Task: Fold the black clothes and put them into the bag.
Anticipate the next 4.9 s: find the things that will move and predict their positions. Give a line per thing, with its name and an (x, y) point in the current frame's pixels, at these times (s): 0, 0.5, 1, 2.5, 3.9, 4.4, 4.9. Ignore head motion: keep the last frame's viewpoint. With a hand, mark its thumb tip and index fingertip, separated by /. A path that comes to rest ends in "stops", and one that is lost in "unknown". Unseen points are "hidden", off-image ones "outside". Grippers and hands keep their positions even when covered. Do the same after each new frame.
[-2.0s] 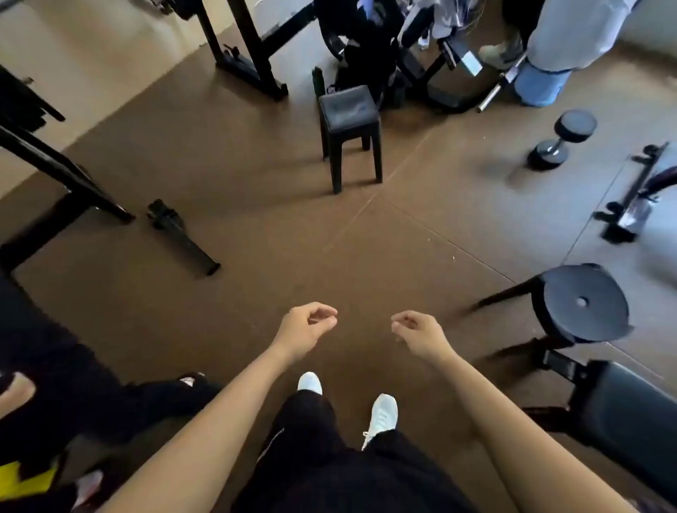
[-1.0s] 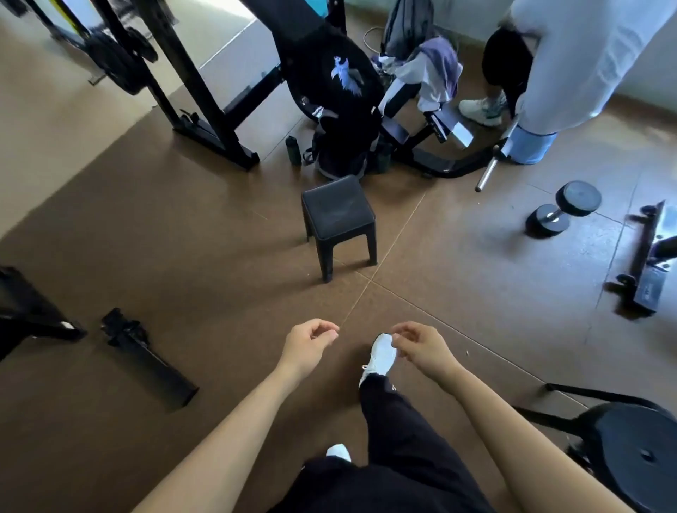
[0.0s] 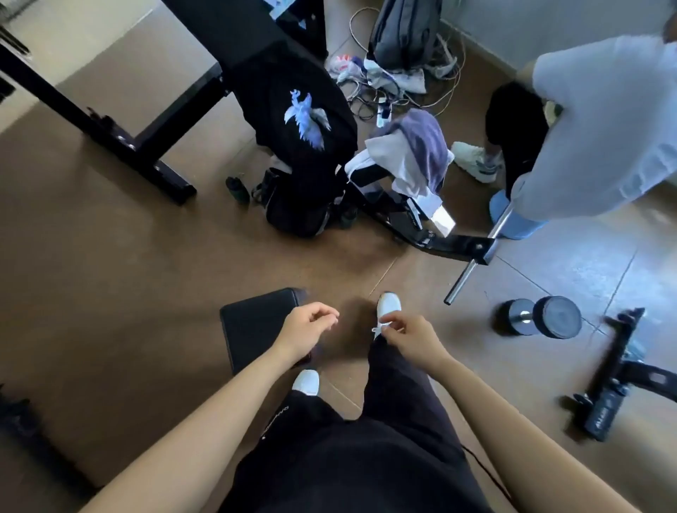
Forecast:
black T-shirt with blue bird print: (296, 114) (296, 114) (296, 114) (273, 103) (289, 209) (291, 202) (283, 203)
left hand: (330, 319)/(338, 321) (334, 189)/(339, 188) (267, 98)/(274, 100) (216, 28)/(212, 39) (274, 177)/(282, 181) (279, 184)/(286, 178) (253, 166)/(257, 148)
right hand: (384, 331)/(379, 327) (374, 161)/(368, 163) (311, 86)/(310, 88) (296, 80)/(298, 81) (307, 196)/(314, 202) (303, 198)/(314, 199) (281, 201)/(278, 186)

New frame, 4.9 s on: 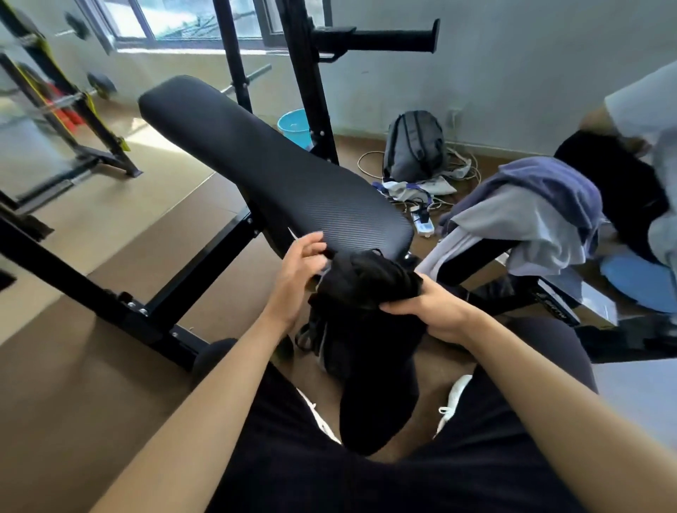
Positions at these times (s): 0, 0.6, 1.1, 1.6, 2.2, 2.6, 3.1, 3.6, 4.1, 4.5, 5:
black T-shirt with blue bird print: (372, 323) (378, 308) (362, 290) (335, 281) (348, 294) (343, 293) (324, 317) (342, 290) (325, 289) (331, 293) (367, 286)
left hand: (329, 261)/(327, 237) (328, 300)/(340, 295) (289, 226)/(302, 214) (263, 193)/(279, 179) (306, 160)/(319, 162) (291, 152)/(293, 154) (287, 239)/(301, 243) (290, 218)/(282, 237) (243, 214)/(235, 236) (234, 238)/(235, 248) (288, 297)/(282, 309)
right hand: (383, 311)/(370, 289) (413, 296)/(410, 291) (417, 258)/(415, 256) (426, 249)/(426, 246) (358, 219)/(349, 221) (334, 282)/(313, 249) (328, 266)/(333, 280) (389, 312)/(386, 300) (407, 235)/(394, 230) (392, 206)/(395, 212) (355, 187)/(368, 200)

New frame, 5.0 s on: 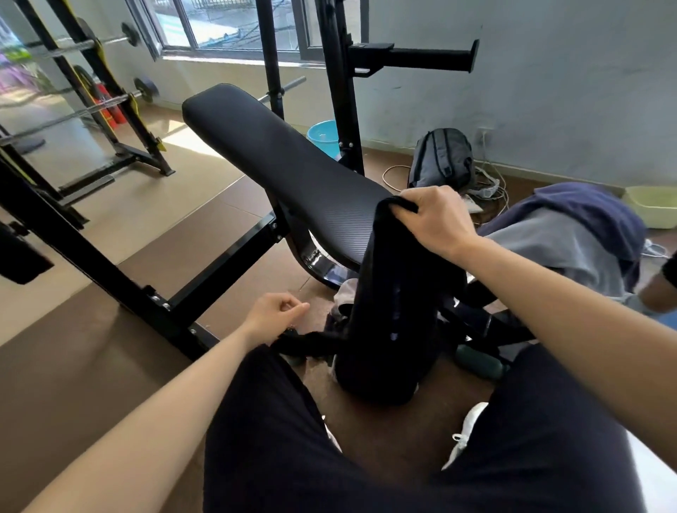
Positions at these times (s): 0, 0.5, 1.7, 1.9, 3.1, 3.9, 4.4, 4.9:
black T-shirt with blue bird print: (394, 301) (410, 287) (369, 308) (379, 311) (368, 295) (375, 307) (385, 322) (396, 332)
left hand: (310, 305)/(303, 317) (399, 298)/(390, 284) (277, 245)/(253, 263) (268, 276)/(250, 276) (262, 241)/(266, 231) (297, 227)/(297, 236) (388, 247)/(394, 261) (348, 295)/(348, 292)
right hand: (389, 202)/(400, 215) (391, 185)/(420, 202) (463, 266)/(468, 268) (473, 255)/(480, 265) (453, 217)/(470, 225) (438, 232)/(453, 253) (378, 268)/(376, 266) (415, 273)/(404, 272)

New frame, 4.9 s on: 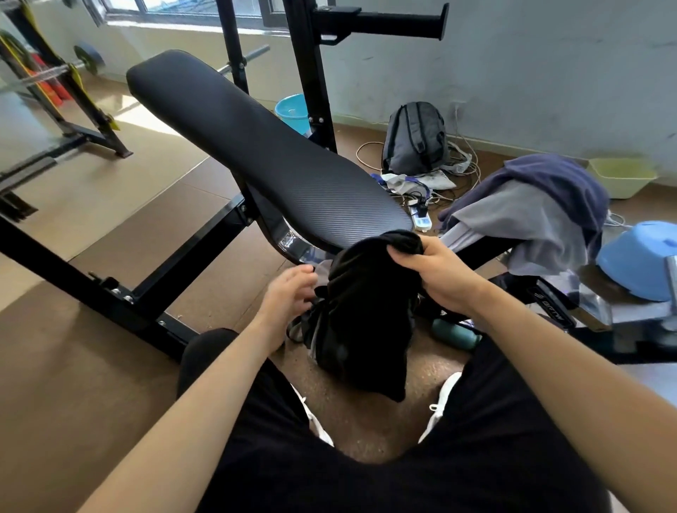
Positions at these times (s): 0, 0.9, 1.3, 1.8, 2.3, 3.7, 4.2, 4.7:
black T-shirt with blue bird print: (368, 312) (347, 291) (341, 272) (379, 274) (383, 260) (323, 259) (320, 249) (300, 260)
left hand: (319, 277)/(319, 274) (315, 213)/(319, 208) (315, 183)/(297, 174) (412, 299)/(381, 280) (359, 272)/(346, 282) (294, 210)/(288, 194) unknown
right hand: (386, 250)/(376, 250) (381, 260)/(410, 274) (366, 198)/(354, 210) (403, 180)/(386, 191) (449, 164)/(431, 171) (358, 306)/(381, 262) (342, 295)/(373, 244) (358, 283)/(358, 249)

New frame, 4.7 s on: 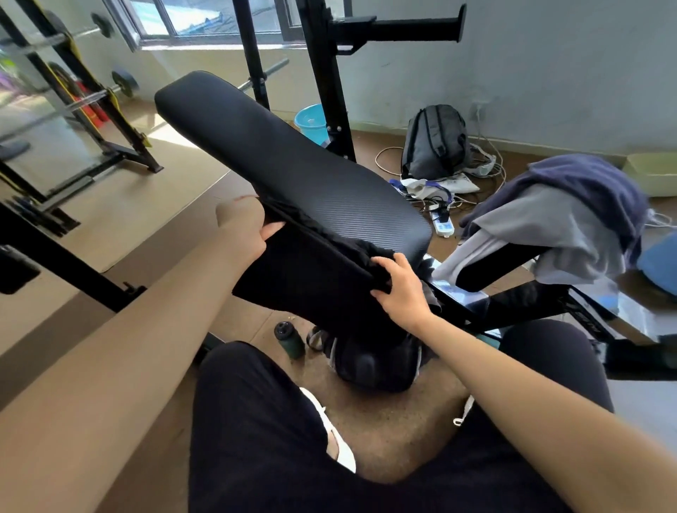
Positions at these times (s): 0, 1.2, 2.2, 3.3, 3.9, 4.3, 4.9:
black T-shirt with blue bird print: (315, 273) (372, 313) (395, 335) (394, 332) (381, 338) (392, 335) (387, 348)
left hand: (258, 208)/(259, 207) (310, 292)/(323, 281) (347, 318)/(354, 304) (364, 326)/(363, 325) (371, 325)/(385, 312) (347, 305)/(368, 306) (385, 375)/(382, 336)
right hand: (374, 295)/(373, 260) (429, 334)/(391, 286) (409, 348)/(398, 299) (439, 338)/(419, 286) (364, 358)/(384, 303) (402, 337)/(395, 310) (388, 331)/(419, 312)

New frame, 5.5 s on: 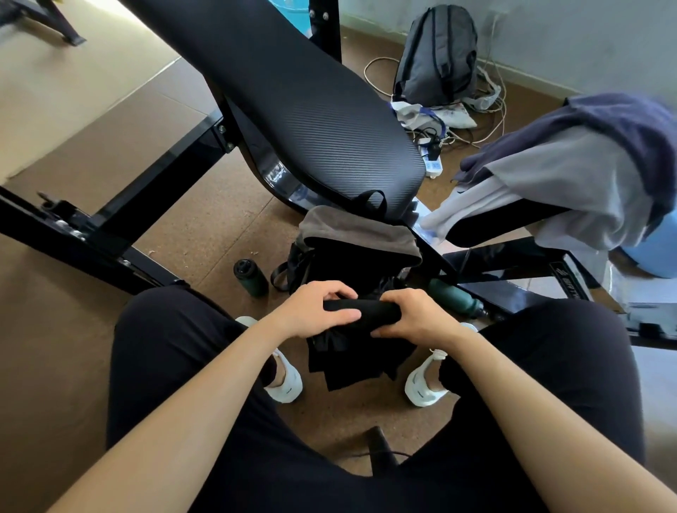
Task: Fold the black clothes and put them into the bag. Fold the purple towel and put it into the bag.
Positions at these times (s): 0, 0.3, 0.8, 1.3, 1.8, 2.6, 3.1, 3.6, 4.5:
black T-shirt with blue bird print: (360, 336) (371, 319) (372, 289) (371, 286) (363, 259) hidden hidden hidden hidden
grey and black backpack with open top: (351, 264) (351, 264) (337, 246) (347, 239) (348, 243) (334, 256) (351, 238) (369, 247) (406, 274)
left hand: (357, 317)/(357, 300) (318, 311)/(322, 307) (320, 298)/(292, 307) (333, 306)/(329, 295) (322, 305)/(314, 299) (303, 311)/(301, 306) (325, 267)/(322, 261) (361, 259)/(357, 254) (448, 215)/(445, 210)
right hand: (372, 335)/(383, 321) (387, 323)/(398, 315) (386, 289)/(389, 279) (388, 288)/(392, 280) (388, 254)/(396, 250) (387, 258)/(402, 241) (418, 203)/(414, 207) (410, 247)/(412, 234) (619, 184)/(610, 201)

